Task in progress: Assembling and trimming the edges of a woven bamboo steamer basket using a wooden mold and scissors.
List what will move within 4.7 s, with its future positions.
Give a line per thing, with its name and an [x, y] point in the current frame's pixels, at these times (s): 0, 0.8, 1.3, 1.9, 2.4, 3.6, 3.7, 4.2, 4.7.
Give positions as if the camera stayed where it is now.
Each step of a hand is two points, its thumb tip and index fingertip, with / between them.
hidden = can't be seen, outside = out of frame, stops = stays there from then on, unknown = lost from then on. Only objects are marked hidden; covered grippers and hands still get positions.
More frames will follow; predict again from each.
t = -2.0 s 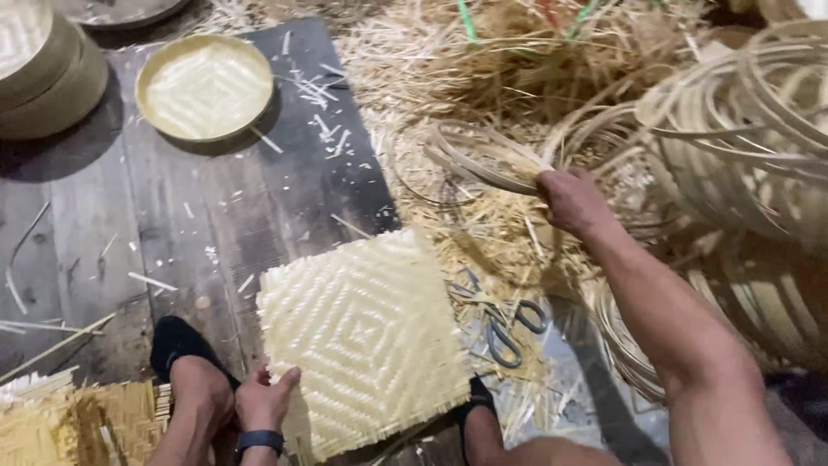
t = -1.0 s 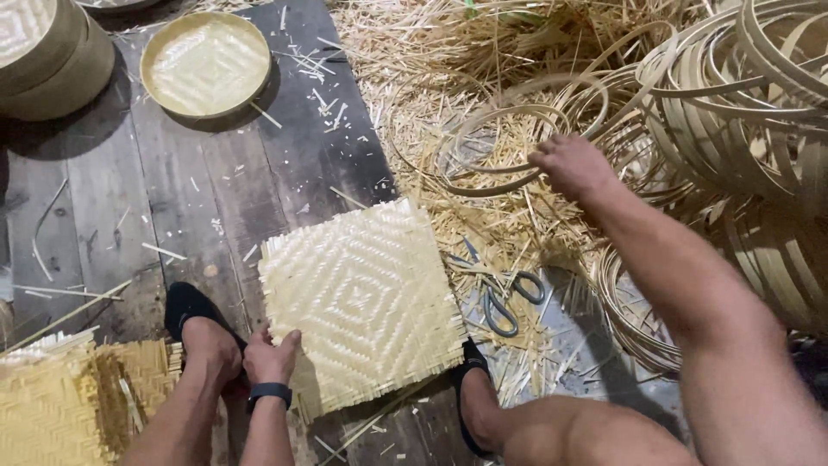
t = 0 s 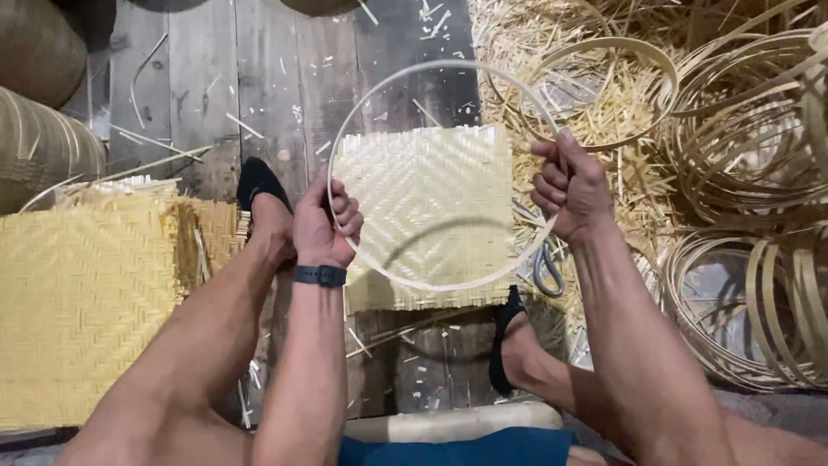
woven bamboo mat: [424, 215] [424, 215] [424, 215] [424, 215] [432, 197] [426, 225] [424, 223] [424, 221] [417, 208]
bamboo hoop: [444, 175] [427, 213] [429, 218] [430, 218] [434, 219] [426, 230] [423, 228] [424, 225] [418, 210]
left hand: [319, 174]/[338, 182] [351, 221]/[342, 212] [354, 226]/[347, 221] [353, 225]/[350, 219] [408, 154]/[398, 135] [424, 136]/[420, 151] [426, 140]/[413, 159] [370, 160]/[364, 188] [319, 174]/[324, 179]
right hand: [569, 128]/[535, 147] [501, 199]/[504, 186] [503, 208]/[509, 201] [503, 211]/[507, 206] [403, 286]/[412, 235] [475, 152]/[483, 175] [480, 148]/[481, 177] [480, 150]/[478, 175] [623, 134]/[622, 142]

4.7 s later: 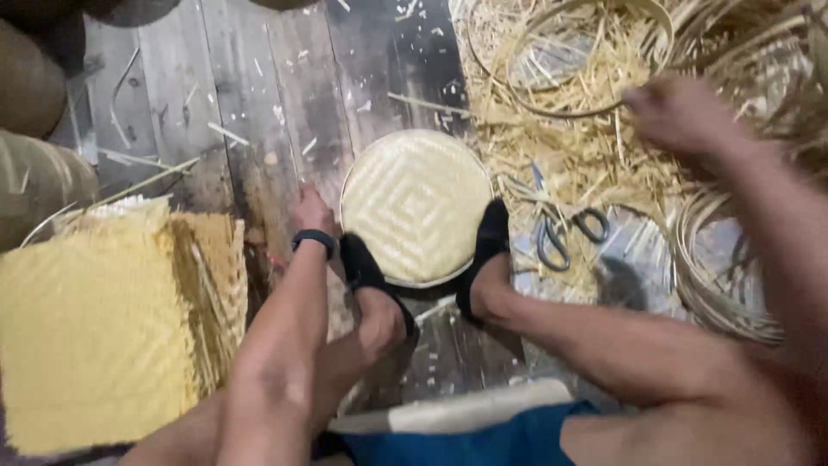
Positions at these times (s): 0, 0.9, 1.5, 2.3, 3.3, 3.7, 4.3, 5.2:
woven bamboo mat: [414, 207] [410, 229] [423, 240] [421, 225] [417, 240] [410, 239] [416, 243] [418, 243]
bamboo hoop: [415, 210] [411, 224] [422, 236] [420, 226] [420, 237] [412, 238] [417, 241] [419, 245]
round wooden mold: hidden [414, 182] [424, 228] [422, 218] [423, 227] [415, 231] [420, 233] [423, 238]
scissors: [559, 223] [559, 223] [549, 230] [508, 213] [523, 205] [513, 204] [506, 201] [487, 198]
left hand: [310, 182]/[316, 187] [286, 188]/[326, 179] [435, 193]/[377, 204] [471, 227]/[432, 177] [449, 267]/[458, 203] [429, 260]/[433, 220] [467, 260]/[433, 211] [422, 277]/[442, 245]
right hand: [621, 113]/[621, 120] [533, 183]/[517, 177] [552, 262]/[580, 237] [510, 221]/[538, 206] [527, 214]/[541, 201] [519, 217]/[534, 202] [509, 214]/[524, 199] [517, 212]/[523, 207]

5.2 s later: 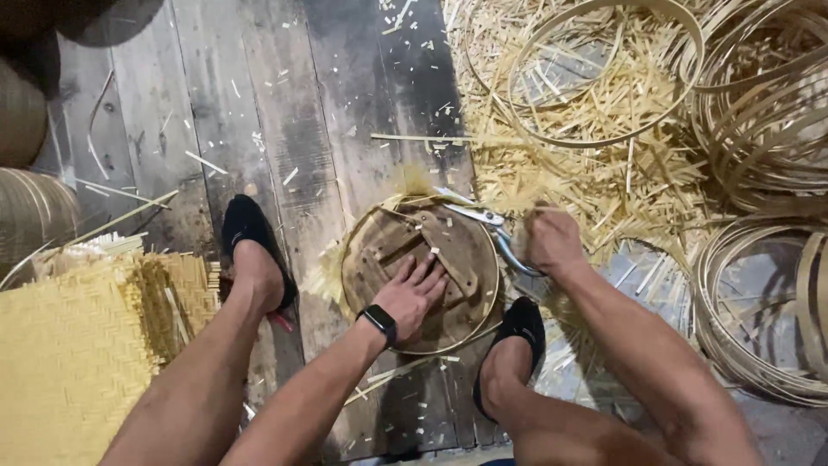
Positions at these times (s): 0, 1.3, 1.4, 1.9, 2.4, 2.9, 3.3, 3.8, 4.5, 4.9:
woven bamboo mat: [419, 272] [416, 271] [411, 269] [415, 268] [418, 277] [426, 279] [437, 284] [431, 281] [423, 276] [420, 281]
bamboo hoop: [420, 274] [416, 273] [411, 274] [415, 268] [418, 277] [426, 279] [437, 284] [431, 281] [423, 276] [420, 281]
round wooden mold: [420, 273] [415, 271] [411, 272] [416, 269] [418, 276] [424, 279] [438, 287] [428, 284] [425, 274] [425, 276]
scissors: [494, 224] [498, 228] [513, 237] [517, 236] [515, 231] [569, 229] [569, 255] stops
left hand: [419, 316]/[441, 281] [428, 329]/[454, 278] [437, 321]/[433, 272] [467, 312]/[437, 257] [442, 331]/[445, 276] [450, 283]/[445, 266] [468, 213]/[461, 210] [407, 214]/[400, 215] [373, 324]/[365, 323] [375, 325]/[374, 320]
right hand: [527, 240]/[535, 235] [522, 243]/[530, 224] [529, 247]/[537, 232] [529, 250]/[543, 236] [524, 245]/[534, 229] [560, 256]/[593, 241] [507, 273]/[511, 271] [501, 288]/[508, 287] [493, 305]/[497, 301] [493, 298]/[506, 292]

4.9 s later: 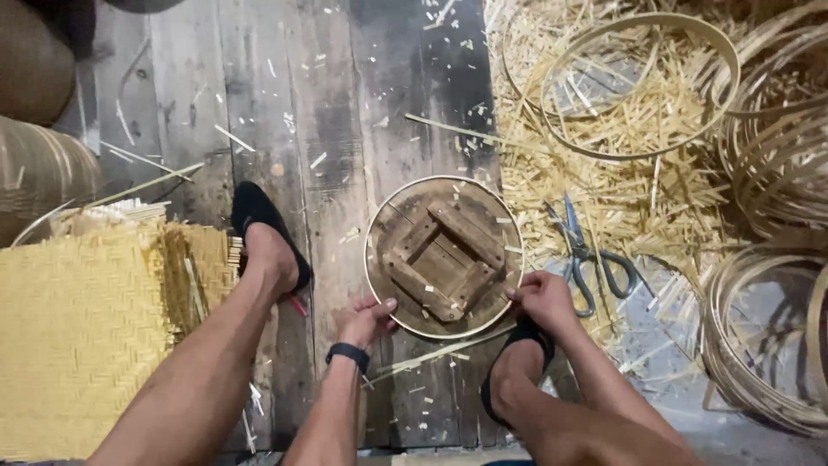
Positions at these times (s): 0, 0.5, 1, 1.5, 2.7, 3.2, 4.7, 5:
woven bamboo mat: [444, 258] [417, 228] [359, 129] outside stops
bamboo hoop: [444, 258] [412, 227] [354, 127] outside stops
round wooden mold: [444, 258] [471, 238] [577, 237] [466, 223] [413, 242] hidden hidden hidden
woven bamboo mat: hidden hidden [62, 358] [64, 334] outside [415, 249] [414, 245] [414, 240]
left hand: [391, 301]/[390, 297] [375, 254]/[357, 231] [361, 214]/[349, 199] [205, 233]/[180, 221] outside [407, 303]/[387, 296] [346, 257]/[329, 257] [343, 252]/[318, 246]
right hand: [510, 283]/[523, 279] [507, 248]/[495, 257] [643, 266]/[604, 246] [535, 209]/[498, 204] [503, 290]/[494, 303] [486, 258]/[491, 256] [527, 201]/[542, 165] [627, 166]/[622, 171]

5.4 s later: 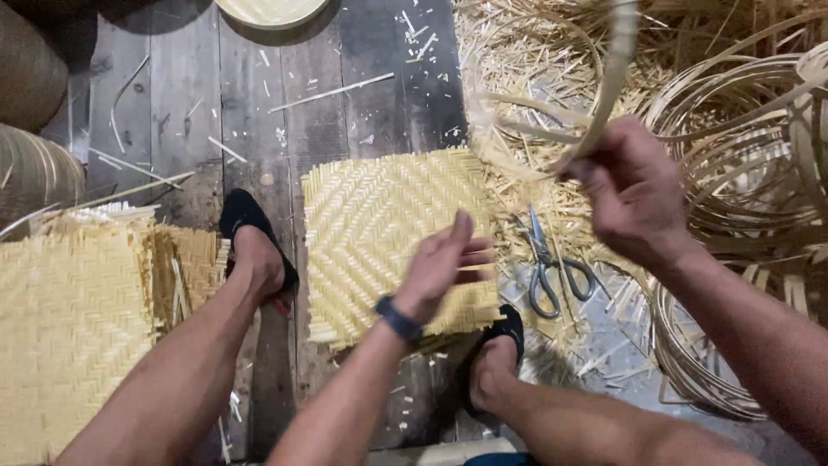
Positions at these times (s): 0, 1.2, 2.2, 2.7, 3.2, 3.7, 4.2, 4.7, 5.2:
woven bamboo mat: [399, 243] [399, 243] [399, 243] [413, 223] [418, 232] [408, 232] [408, 246] [404, 246] [393, 252]
bamboo hoop: [576, 84] [407, 243] [409, 247] [416, 232] [417, 239] [407, 232] [410, 246] [406, 244] [394, 250]
bamboo hoop: [543, 129] [528, 142] stops
left hand: [455, 216]/[465, 220] [333, 251]/[325, 243] [335, 260]/[330, 255] [408, 172]/[404, 160] [404, 177]/[399, 168] [408, 161]/[402, 177] [408, 171]/[398, 189] [360, 159]/[358, 161] [325, 207]/[333, 237]
right hand: [584, 159]/[581, 158] [482, 227]/[486, 216] [485, 233]/[490, 231] [385, 319]/[385, 272] [386, 326]/[383, 288] [424, 168]/[422, 169] [458, 181]/[464, 197] [373, 160]/[380, 159] [335, 189]/[370, 200]

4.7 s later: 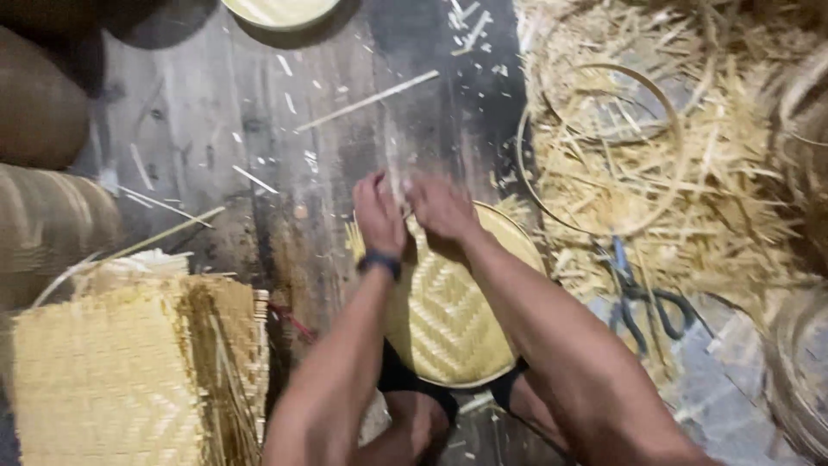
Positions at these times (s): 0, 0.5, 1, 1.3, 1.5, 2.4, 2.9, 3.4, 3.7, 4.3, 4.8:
scissors: [638, 298] [638, 298] [638, 298] [638, 298] [638, 298] [638, 298] [638, 298] [618, 299] [624, 313] [565, 270] [553, 261]
woven bamboo mat: [453, 298] [441, 295] [441, 284] [438, 290] [431, 278] [432, 280] [470, 314] [475, 306] [467, 299] [470, 303] [473, 305]
bamboo hoop: [455, 295] [444, 295] [441, 287] [438, 292] [431, 280] [432, 282] [470, 306] [476, 300] [466, 297] [469, 298] [473, 299]
bamboo hoop: [602, 150] [602, 150] [587, 151] [642, 94] [687, 98] stops
left hand: [392, 184]/[390, 183] [355, 237]/[367, 265] [376, 286]/[341, 274] [376, 304]/[347, 289] [380, 319]/[341, 306] [331, 276]/[354, 270] [354, 272]/[387, 267] [510, 259]/[434, 248] [529, 294]/[480, 247] [523, 310]/[490, 248] [513, 336]/[508, 267]
right hand: [408, 189]/[415, 182] [365, 225]/[406, 230] [556, 235]/[568, 217] [643, 179]/[651, 161] [706, 183]/[746, 133] [532, 238]/[508, 246] [581, 287]/[563, 281] [619, 344]/[636, 320] [611, 323]/[627, 304] [566, 286]/[594, 267] [566, 282]/[588, 261]

